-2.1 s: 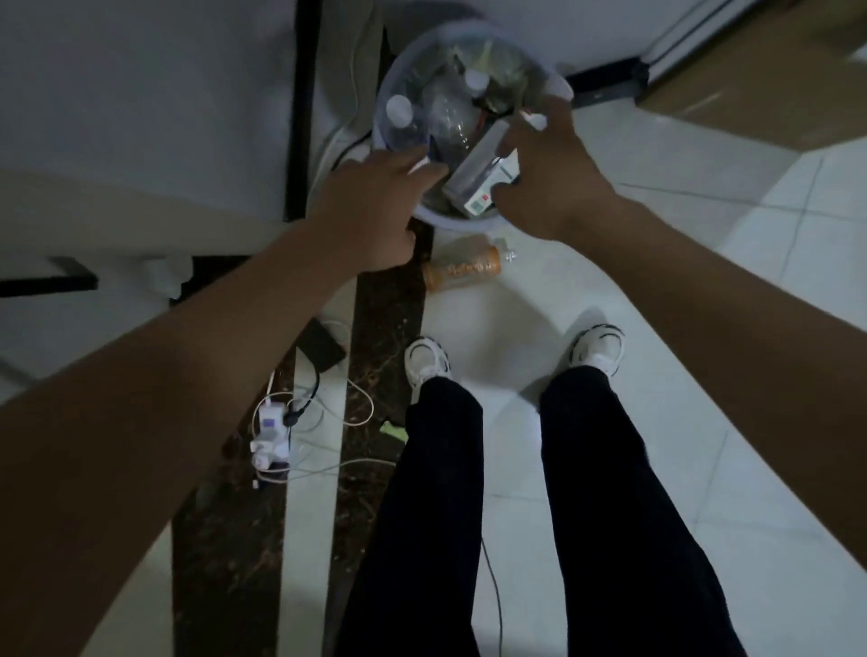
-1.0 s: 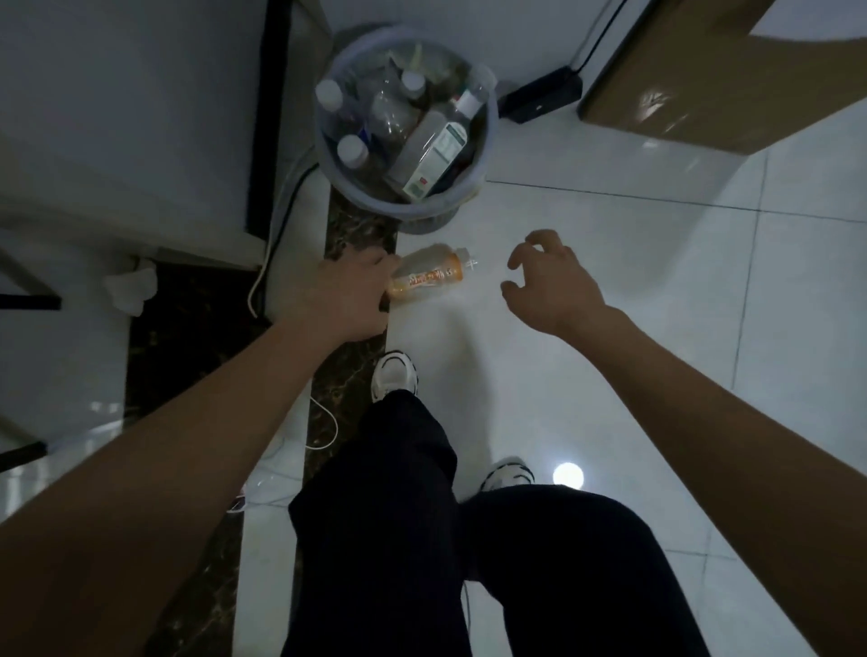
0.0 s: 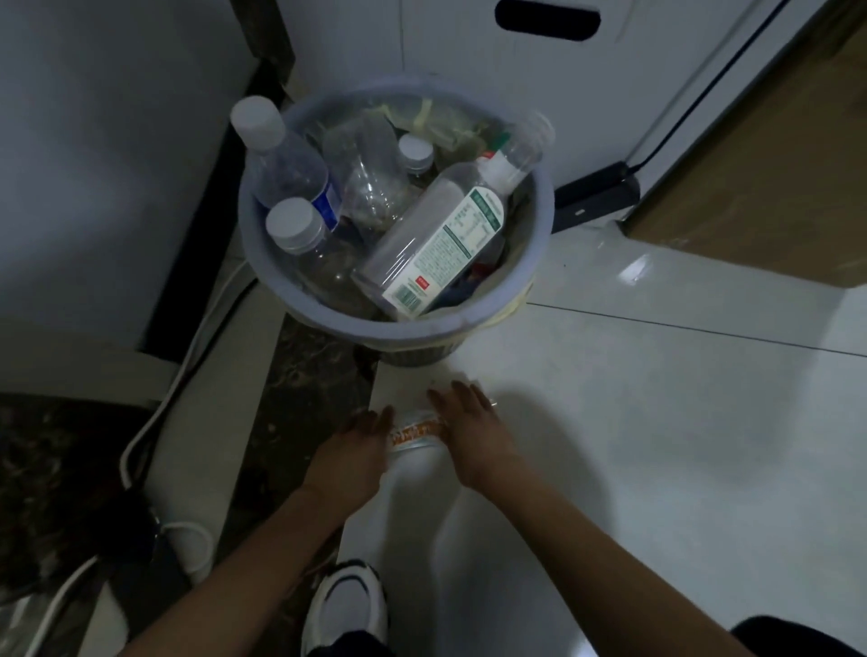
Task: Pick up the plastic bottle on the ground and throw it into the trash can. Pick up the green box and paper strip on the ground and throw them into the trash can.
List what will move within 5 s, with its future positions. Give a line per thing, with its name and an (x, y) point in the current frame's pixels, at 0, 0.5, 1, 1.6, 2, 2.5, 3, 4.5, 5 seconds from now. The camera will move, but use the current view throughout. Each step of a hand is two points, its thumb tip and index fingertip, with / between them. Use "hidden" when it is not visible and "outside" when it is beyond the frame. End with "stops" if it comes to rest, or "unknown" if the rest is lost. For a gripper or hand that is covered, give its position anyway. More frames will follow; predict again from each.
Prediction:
clear plastic bottle with orange label: (419, 432) (412, 444) (418, 400) (409, 188) (400, 198) (408, 204) (407, 215) hidden hidden
left hand: (378, 468)/(387, 411) (372, 456)/(384, 406) (368, 443)/(391, 371) (368, 296)/(374, 214) (410, 252)/(371, 153) (412, 236)/(390, 164) (418, 235)/(387, 188) unknown
right hand: (444, 433)/(435, 391) (448, 454)/(436, 402) (461, 422)/(444, 352) (495, 198)/(463, 73) (423, 237)/(393, 150) (419, 223)/(406, 172) (410, 218)/(399, 165) unknown

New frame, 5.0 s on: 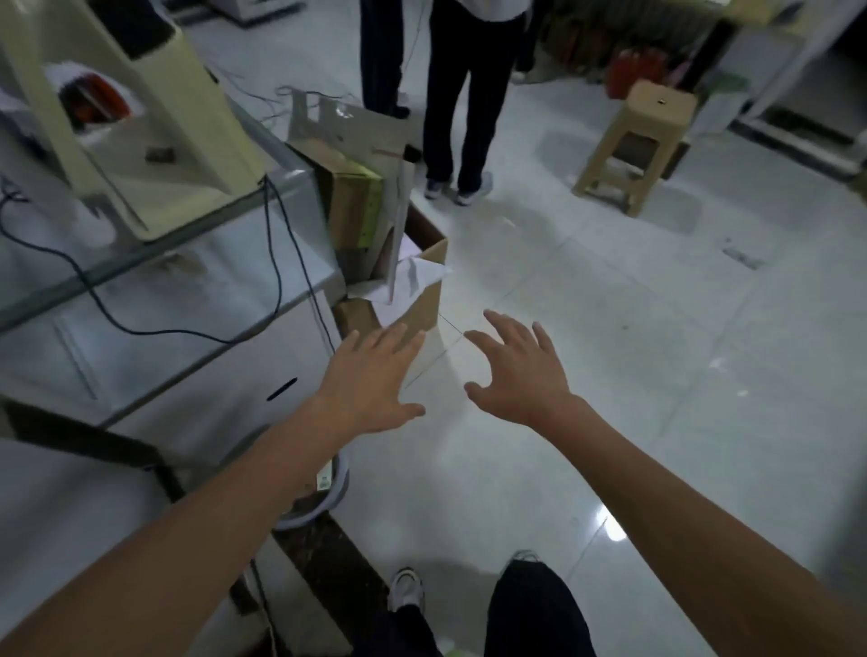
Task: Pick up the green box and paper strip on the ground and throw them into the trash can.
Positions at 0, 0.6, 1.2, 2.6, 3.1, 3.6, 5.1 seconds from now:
left hand: (431, 402)/(421, 321) (560, 461)/(574, 384) (598, 525)/(594, 445) outside outside outside outside
right hand: (464, 380)/(467, 324) (638, 486)/(657, 435) (610, 519)/(618, 465) outside outside outside outside

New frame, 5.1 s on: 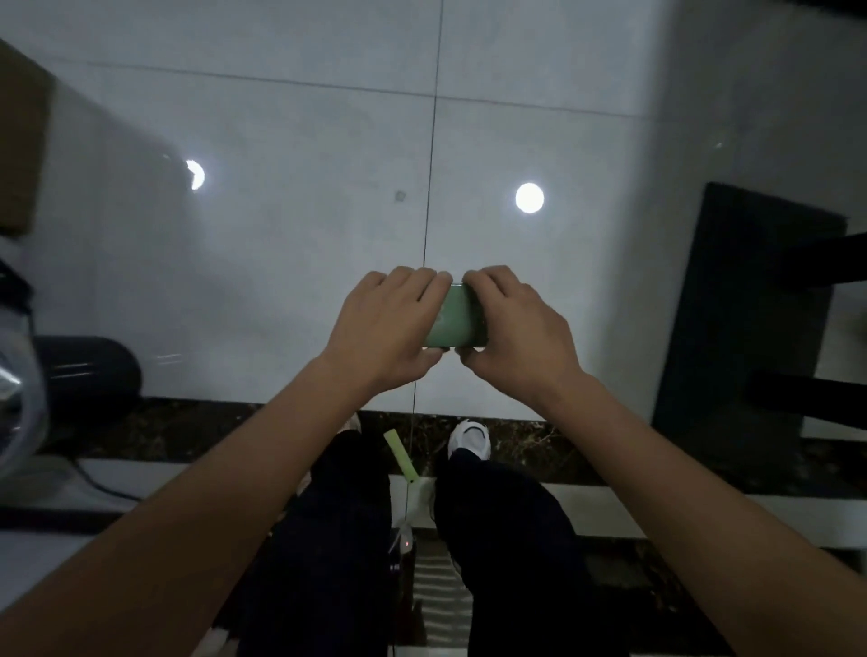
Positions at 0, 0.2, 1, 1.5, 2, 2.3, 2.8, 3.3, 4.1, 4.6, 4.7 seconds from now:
small green box: (457, 316) (427, 281) hidden hidden hidden outside outside outside outside outside outside
left hand: (438, 346)/(438, 279) (407, 330)/(396, 227) unknown
right hand: (462, 345)/(465, 285) (443, 325)/(441, 227) unknown

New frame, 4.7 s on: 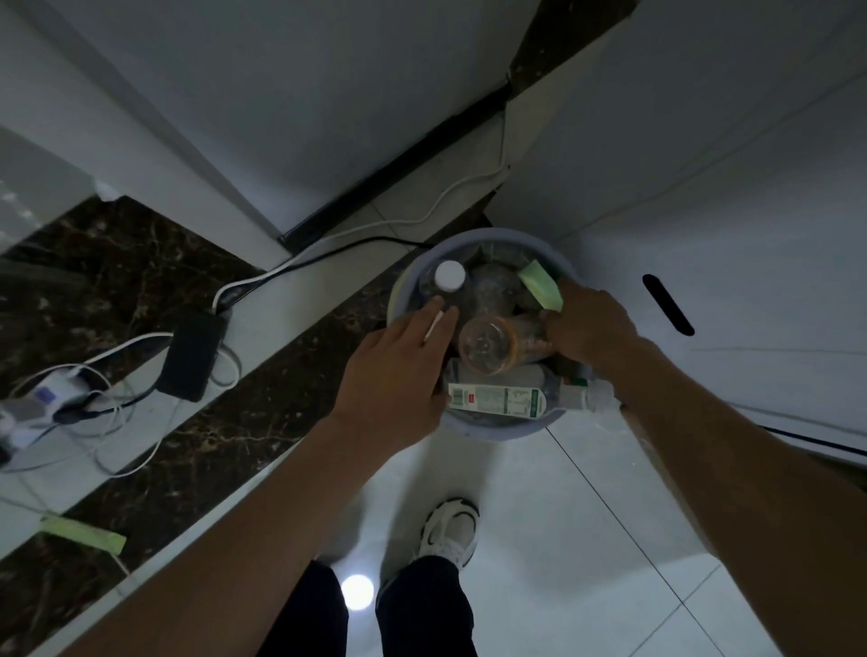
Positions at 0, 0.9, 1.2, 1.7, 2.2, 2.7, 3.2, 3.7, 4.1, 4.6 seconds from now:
small green box: (540, 286) (556, 299) stops
light green paper strip: (83, 534) (83, 534) (83, 534) (83, 534) (83, 534) (83, 534) (97, 532) (59, 550) outside outside
left hand: (448, 387)/(451, 304) (209, 508)/(175, 410) (7, 619)/outside outside outside (59, 585)/(2, 549) (90, 558)/(56, 513) (49, 598)/(27, 541) outside outside
right hand: (543, 310)/(553, 292) (216, 481)/(239, 406) (15, 588)/(54, 512) outside outside (63, 583)/(77, 545) (107, 546)/(114, 532) (27, 571)/(14, 556) outside outside

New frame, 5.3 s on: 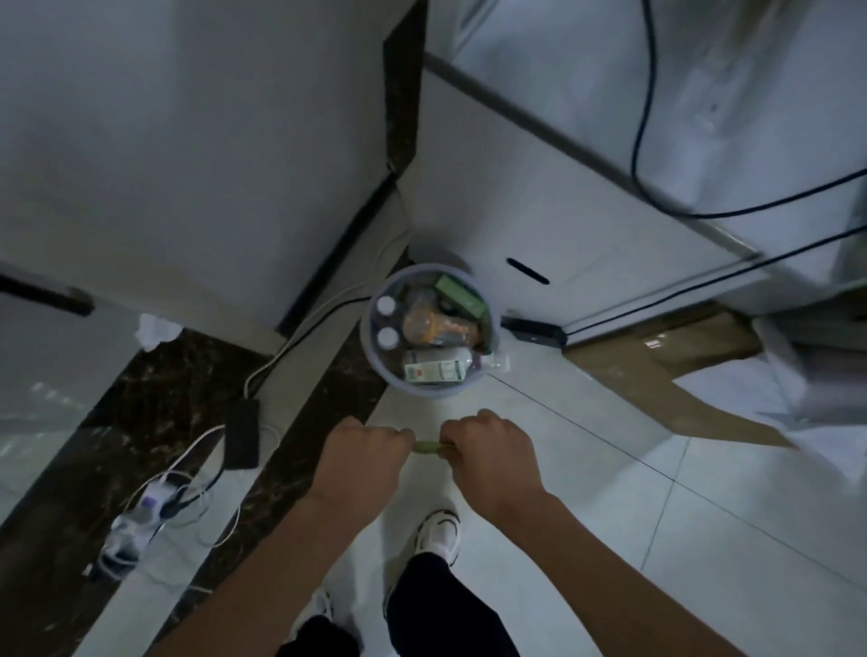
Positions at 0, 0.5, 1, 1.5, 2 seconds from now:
light green paper strip: (427, 446) (443, 375) (433, 310) (440, 300) (448, 299)
left hand: (366, 481)/(387, 478) (404, 380)/(412, 380) (395, 316)/(405, 308) (414, 299)/(424, 293) (411, 308)/(432, 277)
right hand: (449, 435)/(445, 441) (468, 371)/(461, 377) (467, 310)/(454, 312) (459, 310)/(455, 302) (467, 322)/(466, 307)

